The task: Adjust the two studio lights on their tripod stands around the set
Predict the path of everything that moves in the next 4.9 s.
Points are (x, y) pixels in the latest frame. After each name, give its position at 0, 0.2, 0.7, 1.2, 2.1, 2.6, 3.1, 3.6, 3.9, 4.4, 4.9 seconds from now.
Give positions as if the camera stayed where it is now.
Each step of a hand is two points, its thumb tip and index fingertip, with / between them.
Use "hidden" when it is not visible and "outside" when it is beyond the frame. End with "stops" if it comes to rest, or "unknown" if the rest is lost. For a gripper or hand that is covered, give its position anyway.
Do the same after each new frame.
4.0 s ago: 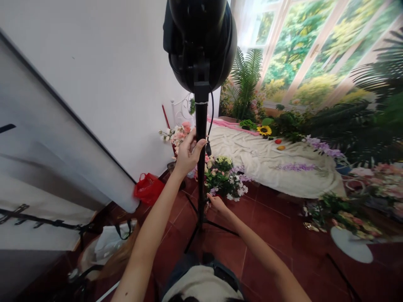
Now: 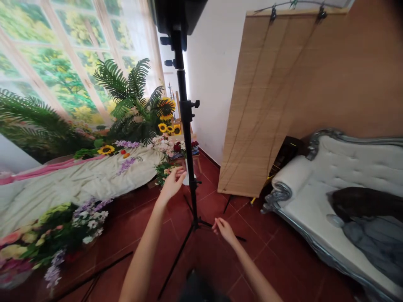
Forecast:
ZHEYU LED panel light on tripod stand: (186, 111) (185, 111) (184, 110) (182, 111) (181, 111) (181, 112) (180, 111) (181, 112) (181, 111) (184, 123) (192, 159)
left hand: (186, 173)/(184, 168) (189, 152)/(187, 146) (194, 147)/(190, 145) (194, 146)/(189, 145) (195, 145)/(192, 146) (195, 145)/(193, 146) (196, 145)/(193, 145) (195, 145)/(192, 143) (196, 144)/(192, 141) (196, 150)/(191, 145) (197, 174)/(195, 172)
right hand: (215, 218)/(215, 226) (203, 187)/(204, 189) (200, 177)/(201, 183) (199, 177)/(202, 181) (200, 181)/(203, 182) (199, 181)/(202, 184) (202, 181)/(200, 182) (200, 178)/(203, 183) (201, 177)/(202, 183) (200, 181)/(204, 184) (200, 177)/(203, 182)

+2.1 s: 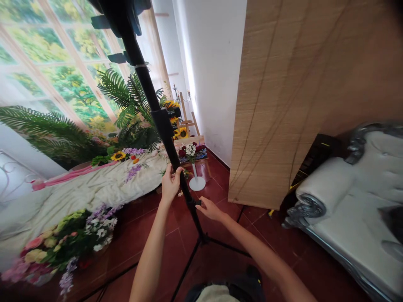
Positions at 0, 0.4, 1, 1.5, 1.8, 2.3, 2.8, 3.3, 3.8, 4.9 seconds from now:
ZHEYU LED panel light on tripod stand: (162, 123) (163, 124) (162, 123) (162, 123) (163, 123) (168, 137) (184, 181) (186, 182) stops
left hand: (181, 167)/(180, 167) (182, 167)/(181, 167) (182, 167)/(181, 166) (182, 167)/(179, 163) (183, 167)/(179, 161) (185, 173)/(180, 166) (192, 198)/(190, 193) stops

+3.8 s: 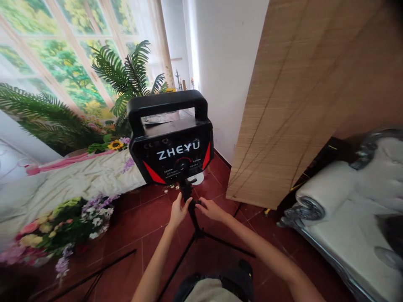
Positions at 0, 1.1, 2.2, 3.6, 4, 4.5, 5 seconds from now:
ZHEYU LED panel light on tripod stand: (185, 186) (185, 186) (179, 170) (157, 105) (160, 115) (165, 120) (165, 120)
left hand: (191, 199)/(189, 192) (190, 199)/(188, 194) (184, 184)/(183, 177) (171, 135)/(171, 133) (173, 142)/(172, 141) (174, 147)/(173, 148) (175, 147)/(173, 147)
right hand: (197, 205)/(199, 208) (196, 207)/(198, 208) (183, 191)/(179, 182) (193, 193)/(195, 188) (202, 200)/(200, 213) (197, 210)/(199, 204) (195, 211)/(199, 212)

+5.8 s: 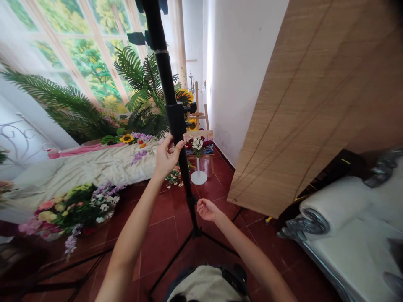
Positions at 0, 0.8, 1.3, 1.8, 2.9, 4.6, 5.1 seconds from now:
ZHEYU LED panel light on tripod stand: (176, 118) (176, 120) (175, 120) (175, 119) (176, 121) outside hidden
left hand: (184, 142)/(183, 139) (183, 142)/(182, 141) (183, 142)/(181, 140) (182, 142)/(181, 140) (181, 142)/(180, 138) outside unknown
right hand: (198, 199)/(200, 205) (200, 198)/(201, 206) (198, 197)/(198, 208) (198, 199)/(199, 202) (196, 198)/(196, 206) outside outside

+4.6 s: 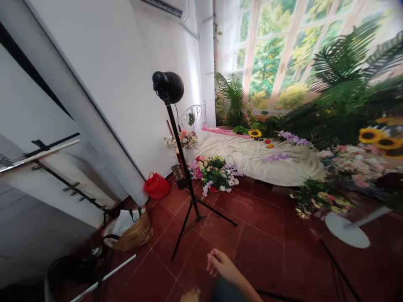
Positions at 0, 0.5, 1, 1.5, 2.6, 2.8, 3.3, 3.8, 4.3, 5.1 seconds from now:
right hand: (208, 252)/(211, 260) (206, 194)/(207, 198) (188, 167)/(191, 167) (189, 169)/(191, 167) (189, 169)/(189, 170) (189, 170)/(189, 170) (187, 168)/(189, 168) (187, 164)/(190, 171) (187, 168)/(188, 167) (186, 163)/(189, 166)

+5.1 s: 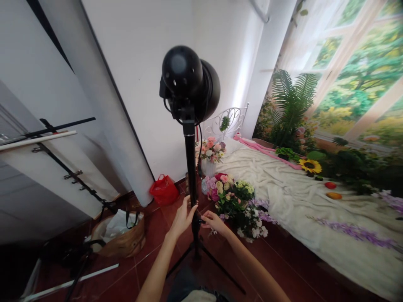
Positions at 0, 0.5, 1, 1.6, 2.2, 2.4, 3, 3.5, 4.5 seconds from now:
round black studio lamp on tripod stand: (190, 143) (191, 171) (192, 183) (194, 203) (195, 203) (194, 204) (194, 204) (194, 184) (196, 114)
left hand: (196, 206)/(194, 197) (197, 216)/(195, 208) (197, 217)/(197, 211) (197, 215)/(198, 210) (197, 217)/(198, 210) (196, 218)/(196, 212) (195, 217)/(196, 211) (193, 198)/(194, 194) (190, 141)/(190, 140)
right hand: (201, 217)/(204, 218) (200, 222)/(203, 220) (202, 219)/(204, 220) (202, 220)/(204, 221) (202, 223)/(203, 221) (202, 223)/(203, 220) (195, 219)/(195, 211) (191, 222)/(192, 212) (191, 224)/(192, 216)

